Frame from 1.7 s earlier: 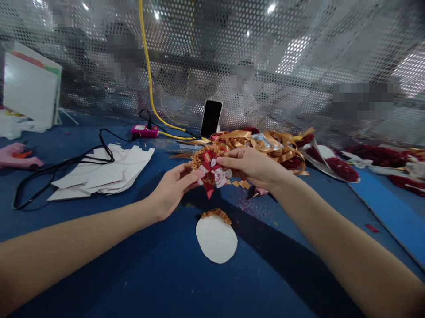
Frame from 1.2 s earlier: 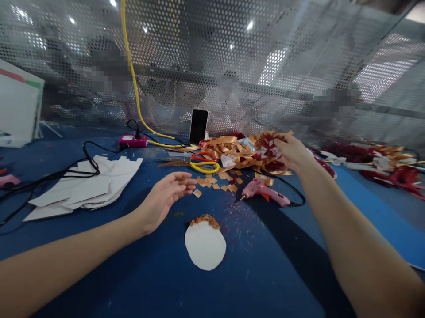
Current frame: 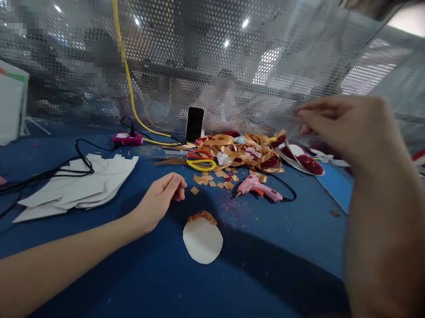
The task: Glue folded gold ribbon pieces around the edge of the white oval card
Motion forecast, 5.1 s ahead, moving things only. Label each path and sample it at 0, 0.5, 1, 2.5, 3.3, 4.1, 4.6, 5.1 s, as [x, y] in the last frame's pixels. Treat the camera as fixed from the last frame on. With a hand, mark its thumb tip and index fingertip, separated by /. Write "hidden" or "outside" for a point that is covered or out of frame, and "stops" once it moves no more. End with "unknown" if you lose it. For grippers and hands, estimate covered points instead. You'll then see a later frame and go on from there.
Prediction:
pink hot glue gun: [256, 186] [252, 185] [258, 175] [250, 180] [249, 180] stops
left hand: [182, 178]/[184, 190] [190, 203]/[201, 197] [198, 204]/[205, 198] [192, 230]/[196, 223] [194, 224]/[196, 222] [191, 218]/[203, 218] [193, 221]/[200, 218] [189, 221]/[202, 219]
right hand: [291, 120]/[288, 120] [254, 194]/[258, 188] [262, 184]/[264, 179] [254, 188]/[258, 184] [253, 190]/[257, 183] stops

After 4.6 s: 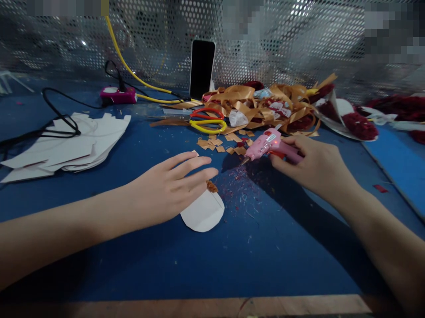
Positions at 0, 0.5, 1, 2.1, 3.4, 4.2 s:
white oval card with gold trim: [203, 209] [203, 209] [203, 209] [202, 212] [216, 213] [213, 217]
pink hot glue gun: [269, 145] [268, 144] [267, 145] [264, 152] [256, 157] [256, 157]
left hand: [193, 189]/[202, 186] [189, 189]/[205, 188] [190, 189]/[203, 188] [206, 225]/[199, 179] [213, 208]/[211, 170] [209, 213]/[212, 177]
right hand: [273, 157]/[278, 147] [273, 157]/[277, 146] [272, 157]/[277, 145] [270, 158]/[277, 155] [238, 196]/[235, 203] [234, 201]/[233, 212]

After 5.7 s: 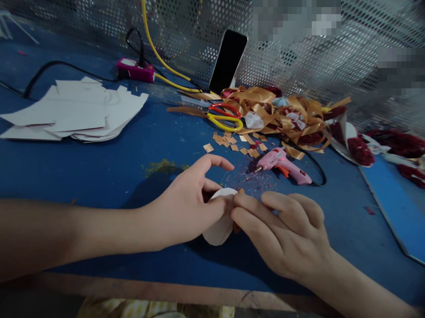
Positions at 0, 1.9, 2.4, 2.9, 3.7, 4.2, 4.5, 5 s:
white oval card with gold trim: [220, 218] [231, 208] [222, 206] [228, 204] [228, 192] [229, 194] stops
scissors with red and yellow handles: [214, 116] [214, 116] [216, 109] [326, 125] [289, 189] [285, 191] stops
left hand: [238, 200]/[232, 173] [239, 205]/[235, 203] [241, 192]/[228, 192] [242, 184]/[237, 185] [234, 180]/[234, 172] [225, 192]/[244, 178] [226, 191]/[245, 181] [231, 184]/[239, 179]
right hand: [243, 217]/[230, 211] [244, 117]/[240, 120] [221, 113]/[226, 103] [299, 145]/[319, 146] [278, 203]/[303, 182] [276, 201]/[302, 184] [276, 199]/[302, 188] [284, 197]/[307, 190]

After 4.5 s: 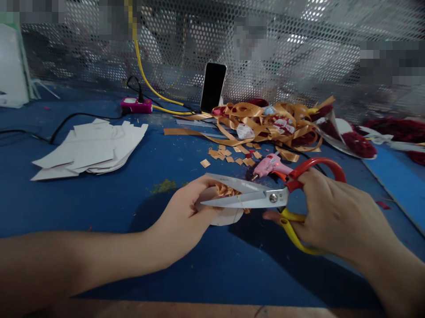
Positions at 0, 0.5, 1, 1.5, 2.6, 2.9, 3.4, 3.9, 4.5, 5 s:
white oval card with gold trim: [224, 206] [225, 207] [225, 206] [222, 208] [224, 211] [224, 210] [222, 209] [220, 211] [220, 219] [180, 187]
scissors with red and yellow handles: [274, 198] [276, 198] [276, 199] [279, 194] [269, 199] [268, 197] [301, 154] [217, 126] [207, 135] [207, 135]
left hand: [222, 204]/[235, 192] [225, 197]/[231, 191] [227, 195]/[231, 194] [224, 196]/[230, 186] [227, 198]/[230, 197] [230, 195]/[232, 194] [226, 194]/[226, 192] [221, 189]/[221, 184] [216, 196]/[217, 190] [188, 164]/[195, 157]
right hand: [270, 206]/[294, 192] [277, 203]/[298, 193] [275, 208]/[296, 195] [269, 207]/[292, 188] [268, 209]/[289, 192] [269, 209]/[289, 194] [289, 172]/[307, 168] [220, 130]/[224, 125] [283, 142]/[292, 158] [288, 177]/[293, 175]

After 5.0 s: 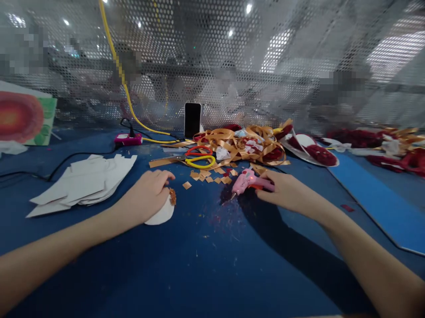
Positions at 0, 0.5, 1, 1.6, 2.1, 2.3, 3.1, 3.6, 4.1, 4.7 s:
pink hot glue gun: [248, 181] [248, 173] [245, 171] [236, 189] [234, 192] [234, 192] [234, 193] [233, 193] [238, 196] [238, 174]
small gold ribbon square: [187, 185] [187, 184] [218, 229] [213, 231] stops
left hand: [167, 187]/[176, 180] [191, 208]/[192, 187] [207, 275]/[221, 235] [202, 268]/[215, 233] [202, 262]/[212, 233] [203, 261]/[213, 234] [203, 261]/[213, 233] [202, 261]/[214, 235] [202, 263]/[213, 240] [201, 267]/[214, 238]
right hand: [257, 190]/[261, 188] [253, 184]/[256, 177] [248, 186]/[255, 182] [237, 201]/[248, 200] [238, 203]/[247, 201] [238, 203]/[247, 201] [242, 201]/[250, 201] [243, 199]/[249, 200] [243, 196]/[237, 191] [246, 184]/[244, 172]

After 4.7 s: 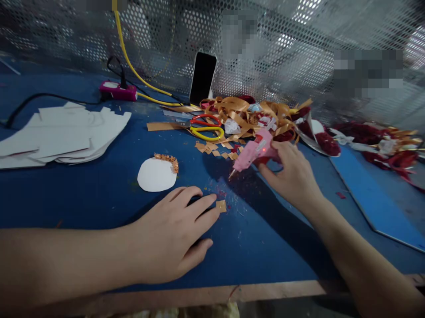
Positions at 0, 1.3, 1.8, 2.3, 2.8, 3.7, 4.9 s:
pink hot glue gun: [256, 151] [247, 159] stops
small gold ribbon square: [221, 206] [222, 206] [225, 201] [221, 202] [221, 191] [220, 199] [227, 202]
left hand: [209, 240]/[223, 214] [211, 238]/[223, 211] [214, 213]/[219, 202] [219, 200]/[222, 201] [218, 193]/[220, 198] [218, 198]/[221, 199] [229, 208]/[227, 203]
right hand: [260, 163]/[261, 149] [230, 200]/[225, 201] [233, 195]/[231, 198] [230, 195]/[229, 197] [235, 190]/[229, 188] [227, 197]/[226, 199] [232, 200]/[236, 209]

